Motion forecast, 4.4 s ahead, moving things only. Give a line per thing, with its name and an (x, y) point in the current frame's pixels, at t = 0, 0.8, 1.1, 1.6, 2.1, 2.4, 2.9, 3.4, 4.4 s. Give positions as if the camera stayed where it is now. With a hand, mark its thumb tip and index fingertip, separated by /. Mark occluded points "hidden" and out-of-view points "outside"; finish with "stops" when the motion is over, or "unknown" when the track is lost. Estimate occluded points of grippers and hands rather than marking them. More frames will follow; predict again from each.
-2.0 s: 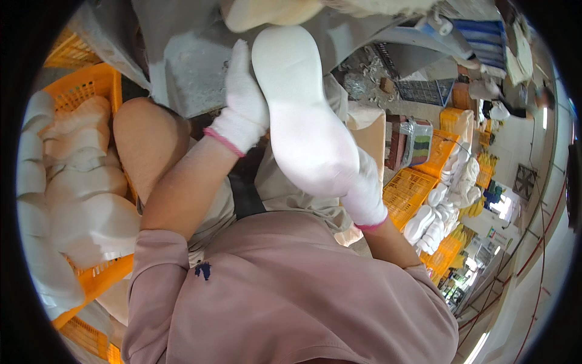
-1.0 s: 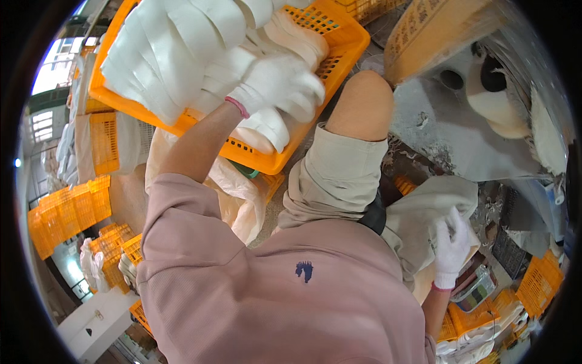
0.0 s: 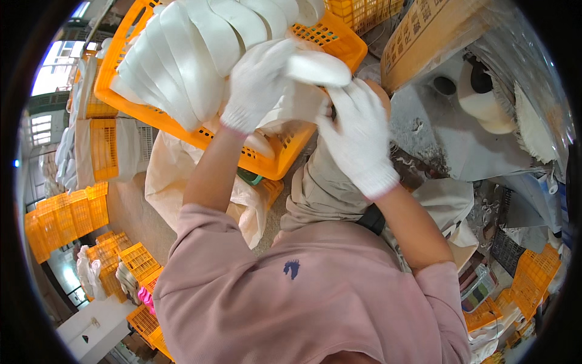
white shoe sole: (311, 68) (478, 202) (482, 140) (480, 171) (460, 123) (473, 169) (458, 127) (457, 130) (454, 124)
left hand: (288, 66)/(291, 48) (485, 159)/(487, 155) (468, 110)/(466, 112) (488, 151)/(486, 147) (433, 109)/(420, 100) (480, 151)/(475, 146) (445, 89)/(460, 101) (463, 131)/(466, 131) (447, 97)/(453, 105)
right hand: (326, 116)/(331, 88) (471, 242)/(485, 235) (501, 167)/(505, 156) (488, 173)/(499, 166) (493, 138)/(495, 140) (489, 166)/(499, 158) (450, 158)/(462, 142) (452, 135)/(464, 127) (443, 138)/(459, 132)

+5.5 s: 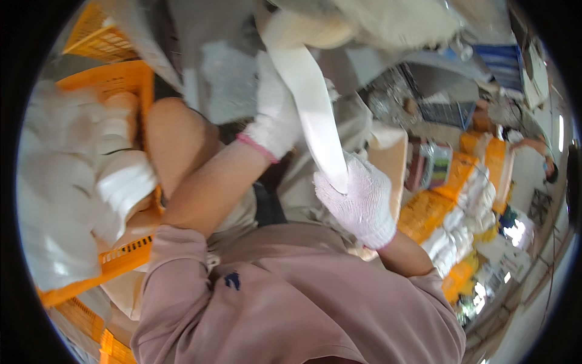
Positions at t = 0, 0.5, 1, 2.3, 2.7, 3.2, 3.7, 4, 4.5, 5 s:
white shoe sole: (314, 114) (352, 117) hidden hidden hidden hidden hidden hidden hidden hidden
stack of white shoe soles: hidden (47, 133) (44, 128) (112, 94) stops
white shoe sole: hidden hidden hidden (373, 126) (333, 54) (380, 86) (311, 94) (356, 67) (292, 75) (304, 65)
left hand: (263, 50)/(308, 55) (284, 95)/(290, 98) unknown
right hand: (324, 174)/(327, 155) (374, 173)/(378, 156) (343, 162)/(344, 140) (392, 187)/(406, 159) (374, 72)/(380, 61) (392, 103)/(411, 79) (358, 39)/(359, 40) (357, 116)/(355, 88) (298, 99)/(301, 83) (307, 88)/(306, 65)

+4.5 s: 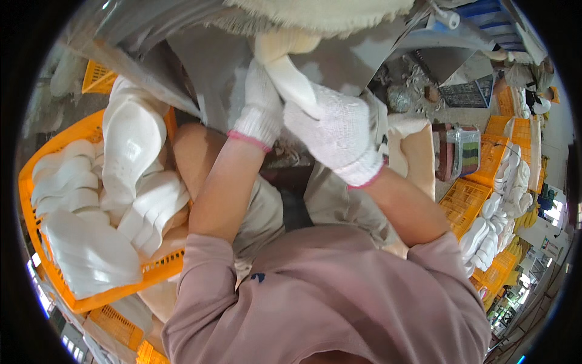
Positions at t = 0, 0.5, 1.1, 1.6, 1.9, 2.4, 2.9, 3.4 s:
white shoe sole: (291, 82) (297, 70) (311, 126) (297, 105) (289, 74) (303, 108) (300, 88) (312, 116)
left hand: (276, 58)/(290, 55) (320, 82)/(306, 69) (290, 55)/(307, 58) (293, 55)/(305, 59) (276, 60)/(281, 56) (281, 61)/(290, 61) (258, 57)/(276, 56) (270, 78)/(282, 76)
right hand: (295, 102)/(295, 87) (302, 91)/(295, 70) (279, 114)/(288, 77) (284, 150)/(290, 104) (281, 115)/(292, 89) (287, 125)/(298, 101) (306, 128)/(308, 107) (340, 141)/(342, 113)

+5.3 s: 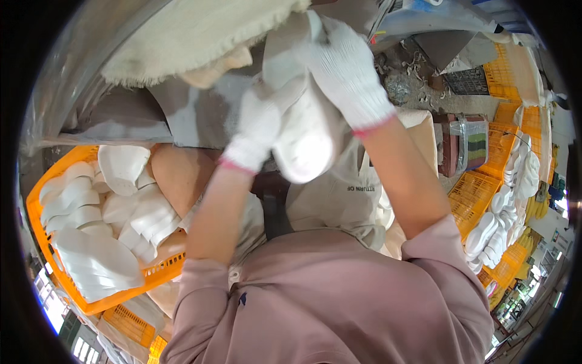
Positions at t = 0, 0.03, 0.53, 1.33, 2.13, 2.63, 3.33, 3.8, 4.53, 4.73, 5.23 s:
white shoe sole: (298, 105) (311, 97) (277, 71) (269, 80) (276, 107) (268, 88) (272, 95) (295, 124) (280, 121) (303, 133) (386, 192)
left hand: (294, 88)/(291, 76) (299, 77)/(297, 68) (269, 69)/(259, 63) (227, 65)/(258, 56) (231, 55)/(264, 48) (232, 63)/(257, 57) (229, 59)/(248, 53) (231, 73)/(253, 61) (213, 80)/(234, 67) (239, 74)/(263, 63) (212, 182)/(169, 156)
right hand: (305, 45)/(311, 31) (314, 61)/(321, 41) (313, 26)/(332, 23) (264, 125)/(258, 96) (235, 158)/(239, 120) (232, 129)/(247, 95) (264, 148)/(270, 130) (306, 155)/(320, 113) (270, 162)/(289, 124) (294, 180)/(315, 144) (403, 206)/(419, 189)

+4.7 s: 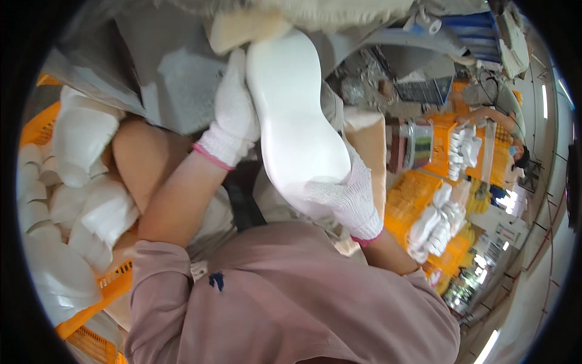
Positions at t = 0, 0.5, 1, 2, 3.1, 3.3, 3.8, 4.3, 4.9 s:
white shoe sole: (293, 118) (365, 171) hidden hidden hidden hidden hidden hidden hidden
white shoe sole: (80, 141) (80, 141) (94, 126) (259, 179) (250, 97) (326, 88) (266, 60) (304, 77) (254, 75)
left hand: (239, 49)/(264, 44) (204, 157)/(159, 120) (105, 143)/(95, 100) (89, 182)/(82, 164) (238, 86)/(238, 85) (297, 57)/(297, 53) (251, 52)/(229, 53) (281, 56)/(294, 59) (227, 53)/(243, 48)
right hand: (299, 158)/(309, 129) (367, 195)/(380, 180) (227, 214)/(213, 194) (346, 172)/(337, 151) (296, 44)/(308, 37) (326, 92)/(332, 70) (309, 39)/(315, 39) (304, 131)/(288, 100) (252, 111)/(259, 79)

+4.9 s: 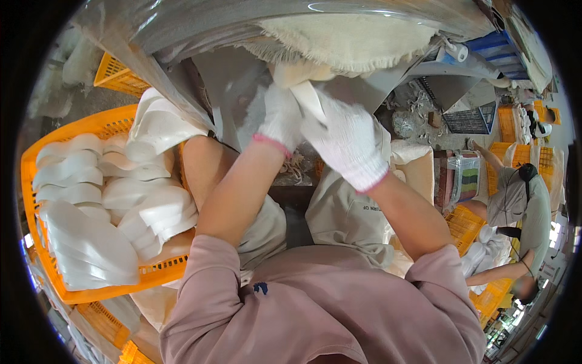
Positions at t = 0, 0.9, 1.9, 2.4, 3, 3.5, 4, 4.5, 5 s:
white shoe sole: (309, 100) (315, 139) (311, 153) (308, 115) (300, 113) (330, 134) (350, 162) (352, 144) (379, 115)
left hand: (284, 80)/(298, 76) (277, 81)/(316, 87) (281, 82)/(295, 78) (279, 80)/(288, 80) (257, 79)/(303, 78) (284, 97)/(325, 95) (351, 187)/(343, 155) (366, 143)/(356, 115) (394, 78)/(383, 75)
right hand: (307, 130)/(313, 103) (307, 178)/(318, 141) (282, 132)/(287, 108) (307, 148)/(315, 136) (312, 151)/(315, 137) (349, 193)/(340, 168) (387, 163)/(397, 129) (361, 119)/(336, 121) (358, 94)/(343, 85)

